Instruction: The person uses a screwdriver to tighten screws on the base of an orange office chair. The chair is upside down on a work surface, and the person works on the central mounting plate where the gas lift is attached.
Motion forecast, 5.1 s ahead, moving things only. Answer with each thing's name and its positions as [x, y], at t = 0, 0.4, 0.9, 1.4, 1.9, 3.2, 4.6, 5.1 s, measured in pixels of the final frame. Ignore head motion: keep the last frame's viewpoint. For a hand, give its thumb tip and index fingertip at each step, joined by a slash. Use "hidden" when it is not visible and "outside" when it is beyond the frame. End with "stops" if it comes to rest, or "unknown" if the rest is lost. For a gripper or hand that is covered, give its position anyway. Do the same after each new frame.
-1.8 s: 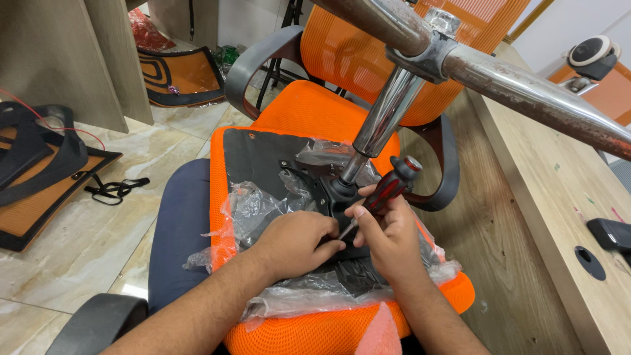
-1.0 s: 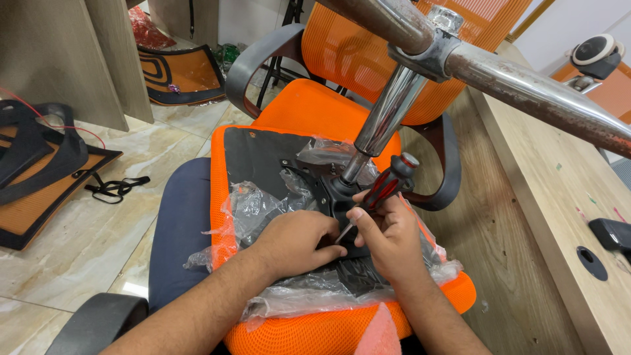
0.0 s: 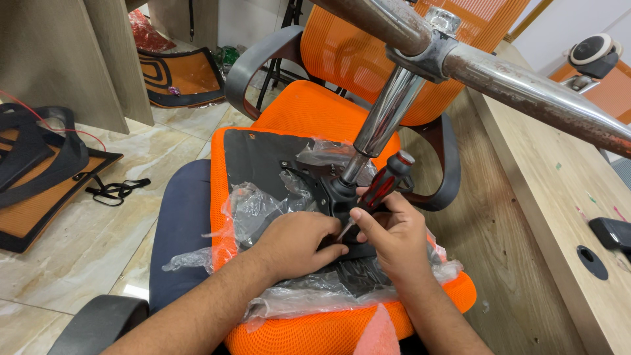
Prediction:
left hand: [343, 254]/[329, 243] [328, 266]/[324, 251] [329, 265]/[327, 248] [323, 263]/[327, 246] [322, 265]/[328, 246] [326, 265]/[324, 250] [324, 264]/[324, 250] [325, 265]/[320, 254]
right hand: [354, 212]/[359, 190] [357, 214]/[364, 188] [358, 211]/[366, 191] [361, 211]/[367, 190] [354, 212]/[360, 191] [356, 212]/[361, 189] [379, 200]/[383, 178] [378, 208]/[375, 186]

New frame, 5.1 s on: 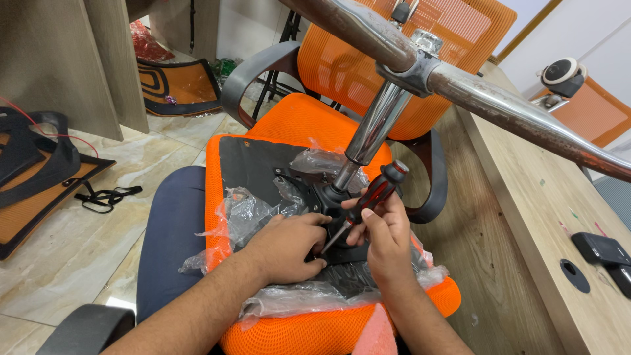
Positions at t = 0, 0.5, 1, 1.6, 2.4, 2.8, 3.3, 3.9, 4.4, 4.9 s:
red and black screwdriver: [372, 197] [374, 203] [377, 202] [347, 194] [364, 193] [364, 195] [370, 199] [360, 196] stops
left hand: [317, 268]/[312, 258] [318, 268]/[308, 258] [323, 265]/[312, 257] [332, 251]/[316, 243] [332, 246]/[326, 241] [333, 251]/[320, 242] [321, 271]/[321, 247] [321, 271]/[316, 250] stops
right hand: [369, 213]/[366, 192] [349, 214]/[349, 197] [352, 212]/[362, 188] [331, 228]/[332, 210] [336, 219]/[341, 199] [355, 222]/[349, 199] [366, 205]/[360, 196] [355, 213]/[359, 189] [353, 201]/[355, 188] [372, 200]/[349, 190]

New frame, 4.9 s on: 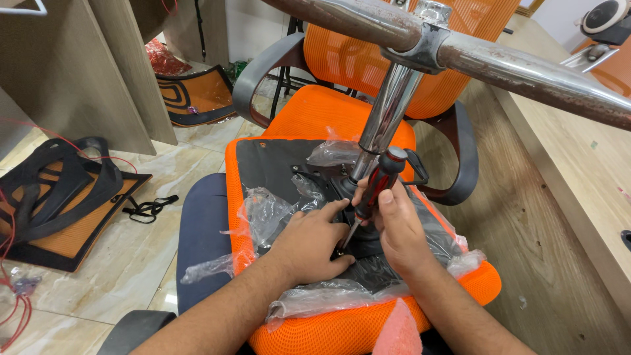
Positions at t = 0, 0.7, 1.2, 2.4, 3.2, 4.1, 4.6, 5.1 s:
right hand: [389, 191]/[365, 183] [369, 196]/[369, 182] [375, 192]/[368, 178] [381, 188]/[356, 181] [389, 188]/[366, 173] [398, 180]/[367, 180] [380, 189]/[372, 179] [378, 187]/[372, 175]

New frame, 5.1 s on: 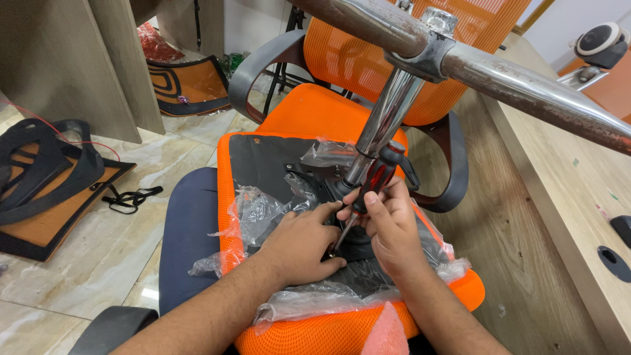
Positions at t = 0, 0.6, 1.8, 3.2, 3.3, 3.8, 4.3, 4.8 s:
red and black screwdriver: [372, 185] [370, 185] [369, 184] [365, 187] [365, 186] [354, 183] [360, 181] [370, 183]
right hand: [373, 192]/[368, 179] [378, 191]/[368, 183] [371, 195]/[361, 182] [371, 194]/[361, 187] [371, 196]/[362, 188] [359, 192]/[349, 185] [363, 197]/[357, 180] [367, 199]/[369, 183]

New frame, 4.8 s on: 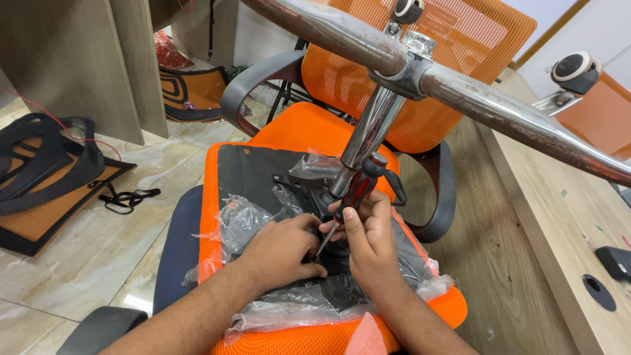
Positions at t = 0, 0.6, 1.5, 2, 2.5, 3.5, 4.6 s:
red and black screwdriver: [354, 195] [361, 200] [367, 201] [375, 200] [371, 199] [360, 192] [353, 206]
left hand: [320, 280]/[305, 264] [315, 274]/[307, 261] [314, 276]/[310, 263] [311, 275]/[313, 264] [313, 278]/[307, 265] [311, 274]/[307, 262] [309, 272]/[314, 265]
right hand: [350, 211]/[353, 195] [337, 218]/[344, 198] [346, 211]/[353, 191] [354, 208]/[364, 188] [349, 209]/[359, 189] [347, 214]/[351, 178] [337, 209]/[351, 194]

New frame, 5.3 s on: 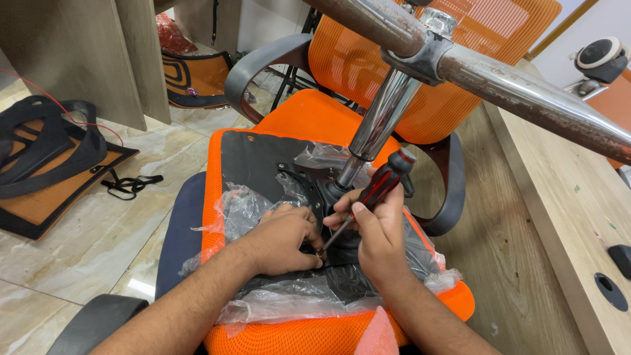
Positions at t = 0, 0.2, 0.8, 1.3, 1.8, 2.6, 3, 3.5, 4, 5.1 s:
red and black screwdriver: [375, 191] [369, 189] [363, 186] [370, 189] [361, 184] [364, 184] [360, 186] [354, 185] [366, 190] [364, 187]
right hand: [359, 206]/[372, 171] [353, 210]/[362, 176] [354, 206]/[358, 183] [351, 209]/[353, 184] [347, 211]/[354, 185] [338, 207]/[355, 189] [339, 211]/[358, 185] [337, 213]/[349, 190] [338, 213]/[353, 185] [349, 208]/[356, 179]

